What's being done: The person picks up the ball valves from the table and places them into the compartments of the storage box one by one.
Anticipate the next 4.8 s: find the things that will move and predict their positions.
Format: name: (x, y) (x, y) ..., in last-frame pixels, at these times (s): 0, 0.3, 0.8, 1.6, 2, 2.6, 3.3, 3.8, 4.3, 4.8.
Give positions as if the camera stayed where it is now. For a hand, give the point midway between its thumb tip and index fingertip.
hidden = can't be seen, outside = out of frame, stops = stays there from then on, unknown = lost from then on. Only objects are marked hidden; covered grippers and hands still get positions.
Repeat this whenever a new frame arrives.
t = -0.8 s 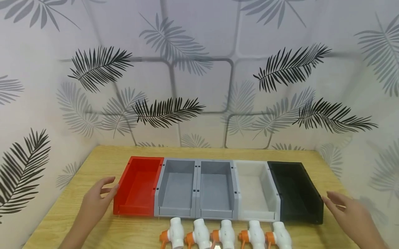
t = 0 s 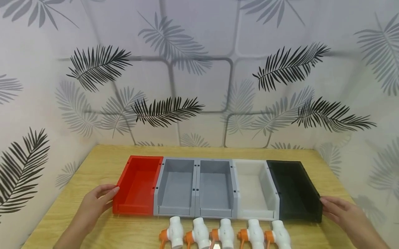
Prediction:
multicolored five-compartment storage box: (216, 187) (216, 188) (216, 186) (213, 174) (213, 171) stops
left hand: (125, 183) (125, 186) (126, 185) (129, 173) (130, 170) (130, 169) (132, 155) (135, 155) stops
right hand: (312, 193) (313, 193) (311, 191) (302, 178) (300, 174) (300, 174) (283, 227) outside outside outside

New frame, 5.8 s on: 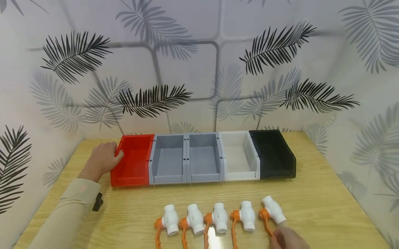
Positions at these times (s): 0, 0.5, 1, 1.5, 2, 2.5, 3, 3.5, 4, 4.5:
white ball valve with orange handle: (272, 211) (275, 202) (288, 176) (285, 157) (278, 147) (270, 146) (266, 148) stops
right hand: (267, 229) (275, 217) (287, 195) (282, 173) (273, 162) (266, 158) (264, 158) stops

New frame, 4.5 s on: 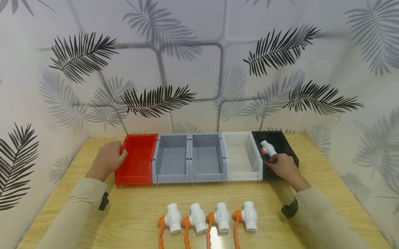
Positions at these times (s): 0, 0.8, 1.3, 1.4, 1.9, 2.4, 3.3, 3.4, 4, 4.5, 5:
white ball valve with orange handle: (247, 216) (247, 216) (247, 216) (247, 216) (247, 216) (247, 215) (246, 212) (246, 210) (245, 208) (251, 197) (260, 172)
right hand: (265, 160) (270, 185) (254, 213) (250, 218) (240, 230) (234, 236) (244, 232) (245, 229) (248, 225) (253, 216) (260, 191)

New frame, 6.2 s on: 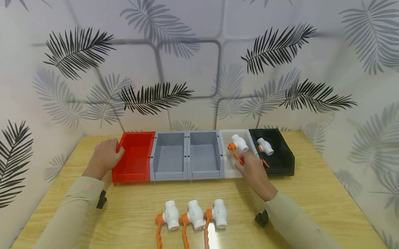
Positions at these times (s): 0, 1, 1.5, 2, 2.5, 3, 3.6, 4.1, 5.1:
right hand: (237, 158) (231, 159) (231, 161) (231, 159) (231, 172) (220, 210) (209, 235) (207, 235) (224, 226)

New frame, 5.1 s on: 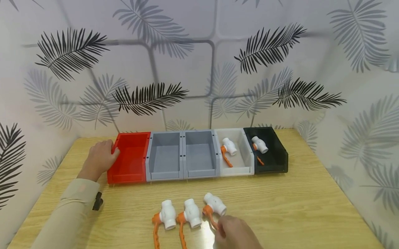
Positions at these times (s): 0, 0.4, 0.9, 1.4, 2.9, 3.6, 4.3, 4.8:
white ball valve with orange handle: (213, 206) (214, 203) (215, 177) (206, 151) (196, 148) stops
right hand: (220, 224) (222, 220) (222, 196) (213, 169) (196, 160) (195, 161) (218, 155) (265, 144)

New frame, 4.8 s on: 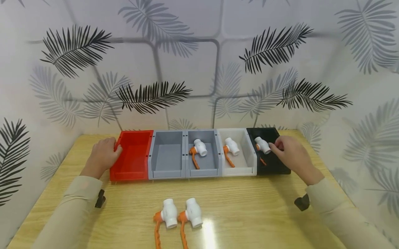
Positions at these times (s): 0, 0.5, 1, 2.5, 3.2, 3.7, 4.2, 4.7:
left hand: (126, 146) (125, 146) (125, 146) (175, 223) (183, 229) stops
right hand: (268, 145) (280, 140) (276, 140) stops

